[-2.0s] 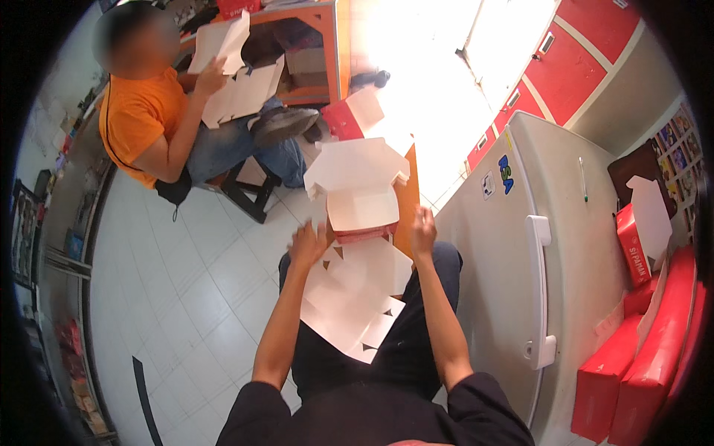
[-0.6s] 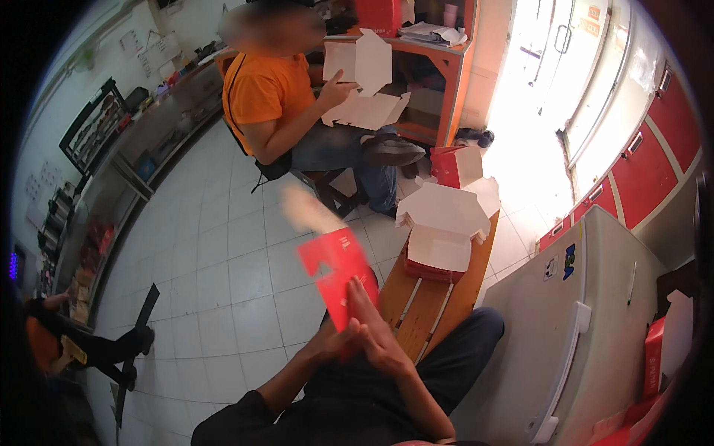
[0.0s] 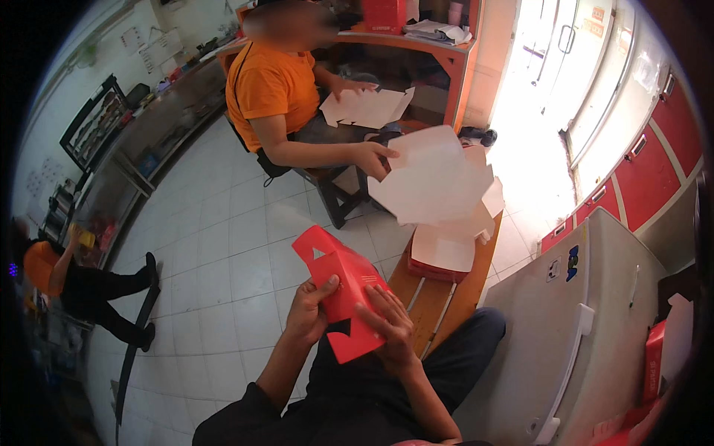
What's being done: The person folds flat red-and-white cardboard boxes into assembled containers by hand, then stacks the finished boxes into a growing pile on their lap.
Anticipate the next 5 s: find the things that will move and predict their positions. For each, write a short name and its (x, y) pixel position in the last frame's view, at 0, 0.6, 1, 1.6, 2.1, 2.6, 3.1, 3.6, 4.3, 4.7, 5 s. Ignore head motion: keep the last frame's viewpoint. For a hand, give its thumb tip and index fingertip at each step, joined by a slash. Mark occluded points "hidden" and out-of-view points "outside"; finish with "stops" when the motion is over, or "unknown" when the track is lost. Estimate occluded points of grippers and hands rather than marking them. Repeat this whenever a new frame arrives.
red-and-white cardboard box: (348, 292) (333, 271) (327, 259) (366, 319) (355, 331) (346, 333) (361, 312) (360, 325) (356, 356) (353, 354) (349, 361)
left hand: (331, 278)/(338, 271) (339, 277)/(350, 271) (338, 285)/(361, 280) (350, 326)/(356, 332) (337, 334)/(337, 308) (290, 329)/(321, 310) (316, 338)/(323, 328) (348, 354)/(358, 347) (359, 352)/(369, 356) (357, 346)/(363, 352) (364, 359)/(369, 356)
right hand: (359, 325)/(360, 300) (362, 306)/(371, 280) (363, 301)/(372, 279) (384, 292)/(380, 272) (357, 341)/(357, 320) (365, 349)/(385, 310) (411, 319)/(404, 315) (394, 340)/(397, 323) (372, 344)/(370, 328) (366, 337)/(361, 332) (359, 336)/(353, 329)

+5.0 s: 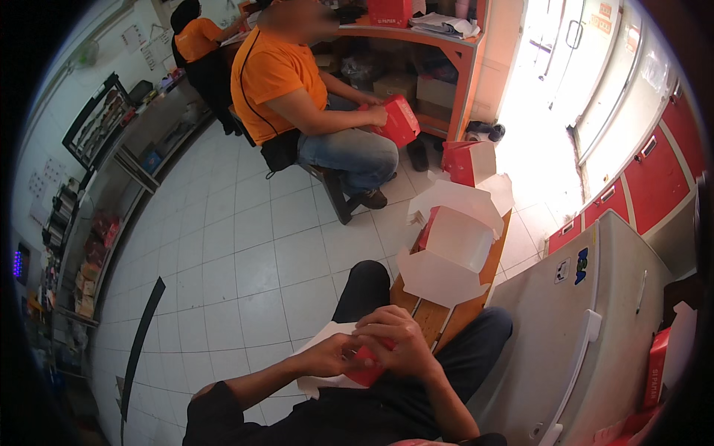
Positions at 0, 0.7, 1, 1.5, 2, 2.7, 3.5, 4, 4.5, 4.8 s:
red-and-white cardboard box: (355, 360) (343, 271) (339, 270) (343, 266) (383, 322) (392, 300) (374, 281) (404, 279) (386, 302) (385, 325)
left hand: (370, 359)/(374, 356) (338, 288)/(345, 275) (339, 272)/(356, 259) (347, 286)/(371, 272) (308, 296)/(334, 287) (360, 336)/(362, 283) (317, 321)/(347, 282) (362, 315)/(354, 252) (356, 346)/(358, 295) (360, 360)/(360, 330)
right hand: (365, 338)/(359, 330) (369, 319)/(370, 299) (368, 306)/(371, 277) (369, 299)/(376, 277) (403, 320)/(406, 289) (442, 328)/(433, 304) (457, 313)/(470, 291) (402, 343)/(454, 287) (399, 350)/(424, 300) (402, 359)/(417, 320)

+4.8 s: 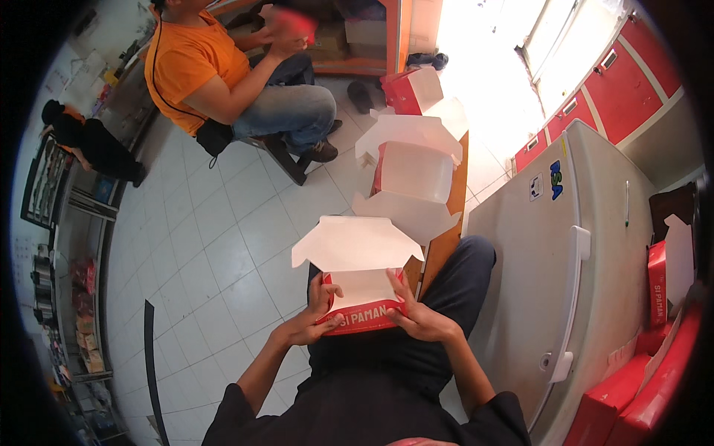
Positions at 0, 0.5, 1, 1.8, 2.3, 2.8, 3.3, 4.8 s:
red-and-white cardboard box: (360, 281) (458, 245) (478, 286) (411, 158) (415, 171) (416, 174) (416, 179) (406, 179)
red-and-white cardboard box: (413, 181) (413, 181) (395, 235) (410, 277) stops
stack of nested cardboard boxes: (406, 134) (406, 134) (406, 134) (411, 207) (404, 215) (398, 215) (400, 216) (406, 197)
left hand: (345, 323)/(337, 292) (385, 258)/(363, 202) (383, 286)/(384, 284) (379, 202)/(384, 193) (383, 216)/(384, 211) (392, 223)/(388, 217) (395, 221)/(388, 215) (395, 224)/(381, 199)
right hand: (387, 312)/(392, 267) (464, 276)/(471, 260) (488, 283)/(486, 276) (437, 172)/(447, 159) (447, 179)/(452, 172) (443, 173)/(448, 156) (447, 170)/(454, 156) (382, 196)/(391, 198)

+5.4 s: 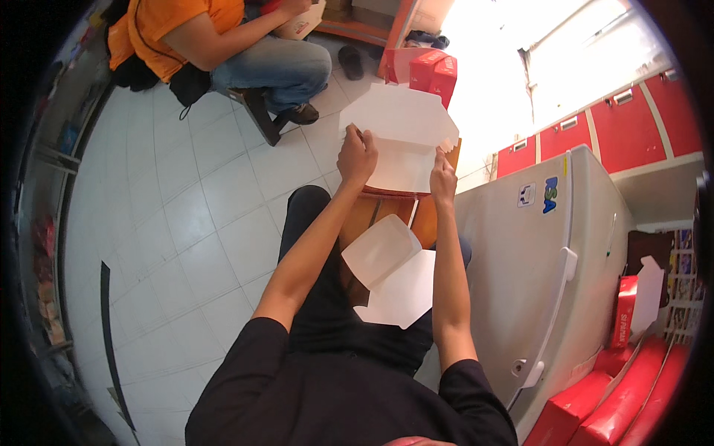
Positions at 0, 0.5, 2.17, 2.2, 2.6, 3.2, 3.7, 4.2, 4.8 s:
red-and-white cardboard box: (399, 151) (396, 151) (397, 169) (397, 169) hidden hidden hidden hidden hidden
red-and-white cardboard box: (393, 268) (393, 268) (397, 257) (404, 251) (406, 177) (392, 156) stops
stack of nested cardboard boxes: (397, 178) (392, 177) (390, 195) (390, 195) (390, 195) (364, 190) (360, 186) (366, 188) (386, 186)
left hand: (366, 132)/(358, 132) (365, 135)/(358, 135) (375, 312)/(375, 245) (376, 301)/(382, 231) (354, 186)/(363, 174) (365, 215)/(365, 208) (365, 210)/(368, 202) (367, 215)/(363, 199) (366, 215)/(357, 179)
right hand: (441, 149)/(437, 147) (436, 151)/(431, 159) (402, 261)/(401, 246) (406, 257)/(405, 243) (443, 191)/(447, 179) (431, 165)/(435, 150) (429, 159)/(443, 141) (376, 213)/(378, 205) (360, 178)/(369, 178)

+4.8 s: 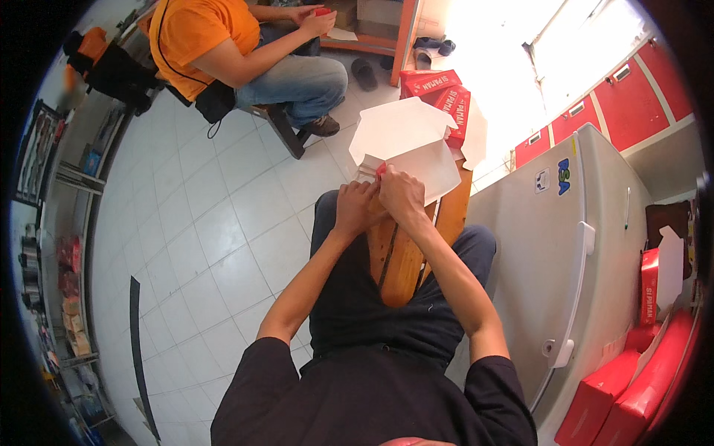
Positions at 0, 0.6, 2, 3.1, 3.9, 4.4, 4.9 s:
red-and-white cardboard box: (413, 158) (412, 160) (394, 175) (392, 176) hidden hidden hidden
red-and-white cardboard box: (463, 119) (463, 119) (463, 119) (473, 131) (405, 172) (401, 175) (407, 176)
stack of nested cardboard boxes: (406, 178) (411, 181) (409, 193) (406, 188) (423, 221) (420, 227) (427, 232)
left hand: (391, 215)/(380, 181) (400, 211)/(382, 173) (359, 160)/(352, 167) (355, 165)/(352, 172) (380, 224)/(382, 220) (380, 226)/(382, 219) (388, 229)/(384, 222)
right hand: (382, 179)/(391, 178) (384, 183)/(391, 180) (430, 169)/(430, 180) (485, 152)/(476, 162) (446, 172)/(443, 159) (439, 170)/(439, 169) (448, 178)/(447, 151)

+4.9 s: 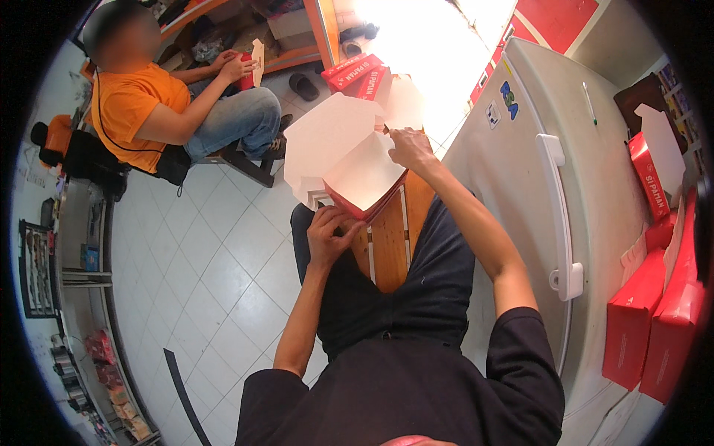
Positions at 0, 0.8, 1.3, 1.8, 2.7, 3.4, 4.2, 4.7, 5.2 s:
stack of nested cardboard boxes: (368, 210) (332, 203) (338, 199) (367, 187) (356, 203) (357, 203) (363, 198) (359, 202) (359, 196)
left hand: (355, 221)/(348, 216) (365, 219)/(359, 217) (358, 221)/(338, 203) (360, 219)/(336, 196) (308, 173)/(306, 176) (307, 173)/(305, 175) (312, 172)/(309, 176) (310, 173)/(307, 177) (311, 176)/(312, 182)
right hand: (398, 150)/(387, 126) (369, 214)/(373, 206) (350, 201)/(360, 201) (344, 200)/(349, 196) (380, 143)/(388, 155) (377, 146)/(384, 156) (383, 146)/(388, 150) (381, 148)/(387, 154) (371, 70)/(377, 52)

